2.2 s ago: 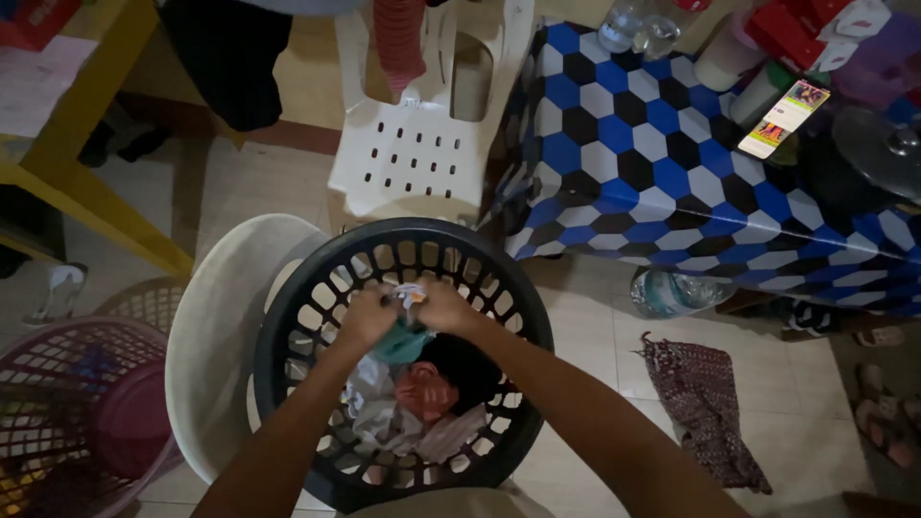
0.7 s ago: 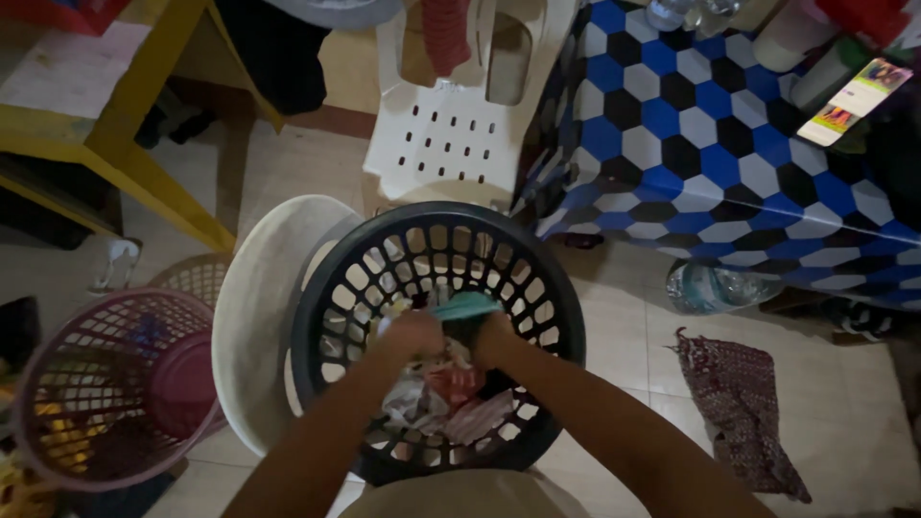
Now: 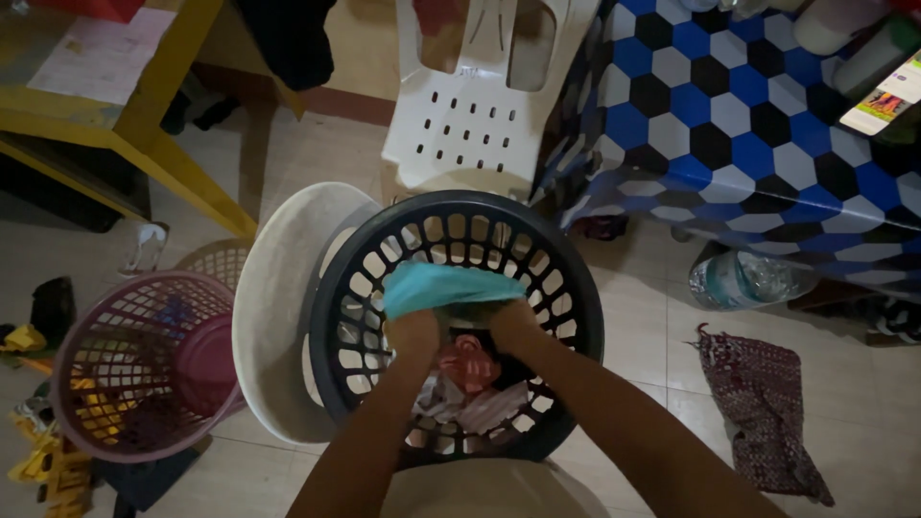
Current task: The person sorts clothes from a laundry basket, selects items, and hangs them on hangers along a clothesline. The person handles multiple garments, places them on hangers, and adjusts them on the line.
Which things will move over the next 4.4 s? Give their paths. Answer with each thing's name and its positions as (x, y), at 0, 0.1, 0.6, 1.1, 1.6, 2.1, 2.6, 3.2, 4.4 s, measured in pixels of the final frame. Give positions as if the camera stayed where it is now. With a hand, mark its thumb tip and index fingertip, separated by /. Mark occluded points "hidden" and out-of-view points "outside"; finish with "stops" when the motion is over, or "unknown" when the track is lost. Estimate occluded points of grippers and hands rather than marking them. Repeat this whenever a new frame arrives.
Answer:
teal garment with white cartoon print: (452, 291) (445, 293) (413, 277) (424, 283) (458, 293) (442, 279) (490, 288) (471, 272) (429, 285)
left hand: (426, 323)/(419, 333) (450, 326)/(444, 332) (381, 251)/(408, 246) (412, 256)/(437, 263) (427, 266)/(448, 270) (389, 256)/(388, 250) (493, 306)/(498, 287) (445, 257)/(398, 268) (445, 295)/(436, 245)
right hand: (496, 324)/(504, 334) (492, 328)/(497, 328) (445, 355)/(424, 325) (494, 289)/(490, 283) (452, 306)/(456, 300) (503, 282)/(509, 286) (447, 304)/(474, 273) (488, 278)/(491, 260) (410, 313)/(388, 262)

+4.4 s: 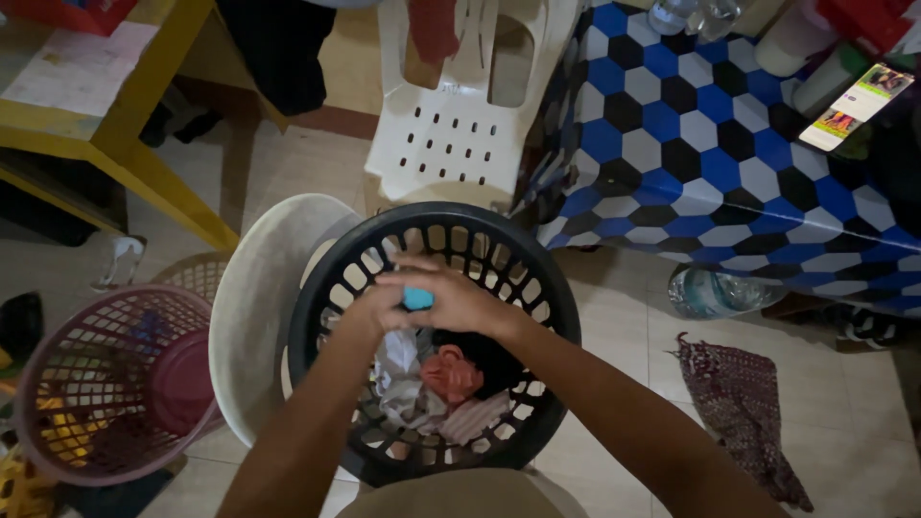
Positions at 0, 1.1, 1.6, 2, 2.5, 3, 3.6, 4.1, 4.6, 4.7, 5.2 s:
teal garment with white cartoon print: (417, 298) hidden hidden hidden (439, 304) (379, 290) (438, 301) (455, 287) (409, 301) (435, 314) (450, 309)
left hand: (434, 308)/(425, 259) (537, 322)/(538, 316) (504, 318)/(506, 308) (457, 321)/(460, 308) (471, 333)/(477, 331) (428, 273)/(429, 277) (398, 288)/(395, 286) (443, 262)/(455, 271) (434, 283)/(447, 279) (439, 281)/(454, 280) (406, 336)/(410, 348)
right hand: (398, 325)/(376, 275) (394, 326)/(389, 345) (429, 364)/(421, 366) (387, 303)/(398, 319) (426, 283)/(400, 278) (460, 271)/(464, 271) (442, 270)/(436, 274) (459, 277)/(445, 289) (462, 336)/(438, 333) (432, 361)/(447, 342) (476, 326)/(486, 306)

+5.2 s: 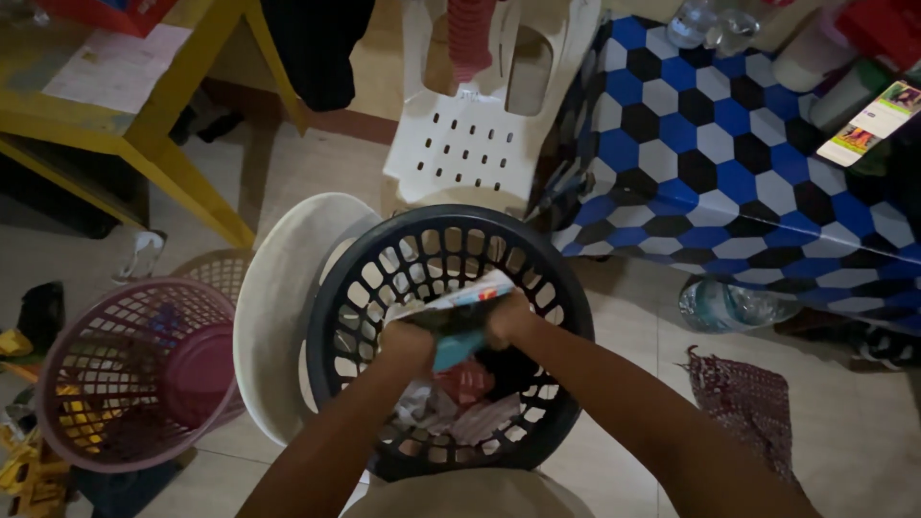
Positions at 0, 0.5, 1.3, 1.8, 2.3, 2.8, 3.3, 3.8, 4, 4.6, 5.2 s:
teal garment with white cartoon print: (458, 317) (446, 312) (443, 319) (453, 330) (458, 328) (457, 322) (456, 318) (456, 319) (455, 322) (419, 261) (451, 239)
left hand: (413, 342)/(416, 354) (416, 351)/(405, 355) (444, 320)/(440, 332) (451, 298)/(447, 295) (457, 288)/(454, 285) (449, 285)/(448, 279) (451, 281)/(448, 272) (449, 285)/(445, 274) (455, 280)/(448, 274) (442, 274)/(425, 249) (450, 236)/(446, 219)
right hand: (483, 335)/(494, 315) (478, 324)/(484, 328) (455, 325)/(445, 314) (458, 292)/(458, 294) (456, 285)/(459, 283) (458, 282)/(456, 279) (455, 281)/(453, 271) (457, 282)/(454, 275) (454, 282)/(450, 277) (422, 239)/(425, 240) (458, 195)/(452, 215)

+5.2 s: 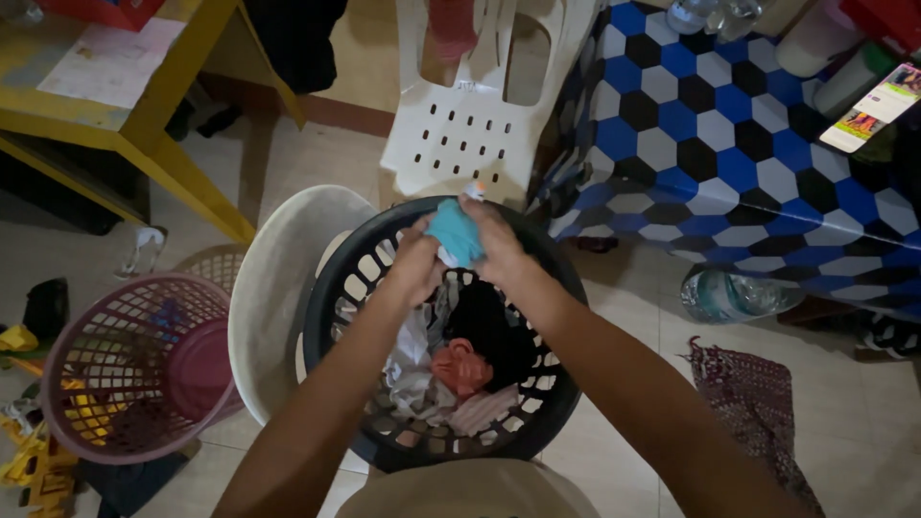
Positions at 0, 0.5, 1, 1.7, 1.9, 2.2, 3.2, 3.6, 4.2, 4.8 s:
teal garment with white cartoon print: (455, 233) (442, 218) (462, 243) (459, 217) (486, 213) hidden hidden hidden (450, 238) (450, 272)
left hand: (454, 231)/(449, 213) (428, 169)/(459, 198) (463, 197)/(470, 194) (445, 200)/(435, 195) (441, 171)/(483, 171) (537, 271)/(536, 279) (512, 255)/(500, 264) (503, 258)/(497, 262) (410, 196)/(409, 202) (461, 255)/(446, 255)
right hand: (461, 189)/(456, 209) (427, 217)/(443, 213) (460, 197)/(452, 200) (485, 156)/(472, 207) (505, 154)/(497, 192) (441, 188)/(432, 223) (395, 206)/(404, 212) (377, 212)/(386, 215) (448, 220)/(445, 241) (444, 238)/(452, 238)

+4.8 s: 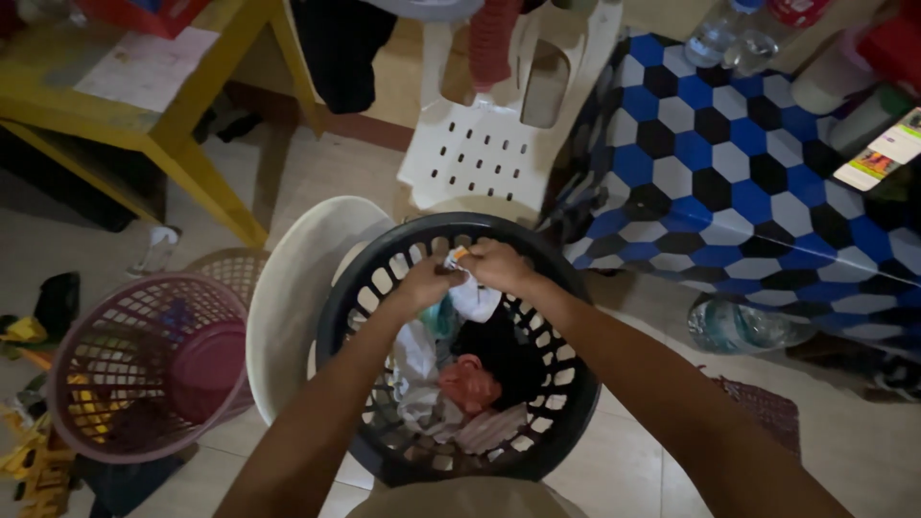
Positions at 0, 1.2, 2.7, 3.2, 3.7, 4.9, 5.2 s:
teal garment with white cartoon print: (460, 292) (468, 266) (448, 329) (430, 322) (439, 299) (431, 304) (455, 299)
left hand: (472, 276)/(457, 274) (460, 228)/(478, 241) (403, 344)/(401, 334) (422, 303)/(429, 308) (400, 260)/(427, 291) (416, 280)/(430, 283) (451, 282)/(466, 288)
right hand: (456, 258)/(464, 258) (477, 290)/(480, 288) (483, 380)/(454, 357) (462, 391)/(443, 346) (489, 329)/(484, 308) (502, 316)/(503, 306) (495, 284)/(469, 289)

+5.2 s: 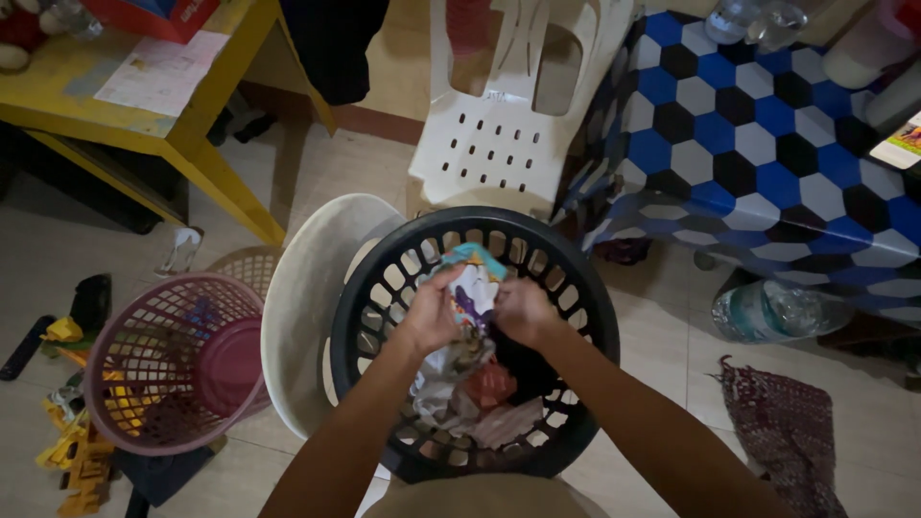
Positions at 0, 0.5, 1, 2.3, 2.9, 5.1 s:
left hand: (465, 268)/(482, 274) (438, 247)/(457, 264) (479, 270)/(460, 277) (453, 267)/(452, 281) (467, 267)/(451, 262) (433, 348)/(438, 334)
right hand: (511, 270)/(485, 275) (517, 260)/(514, 265) (486, 277)/(495, 229) (517, 274)/(518, 256) (470, 283)/(473, 260) (511, 328)/(520, 329)

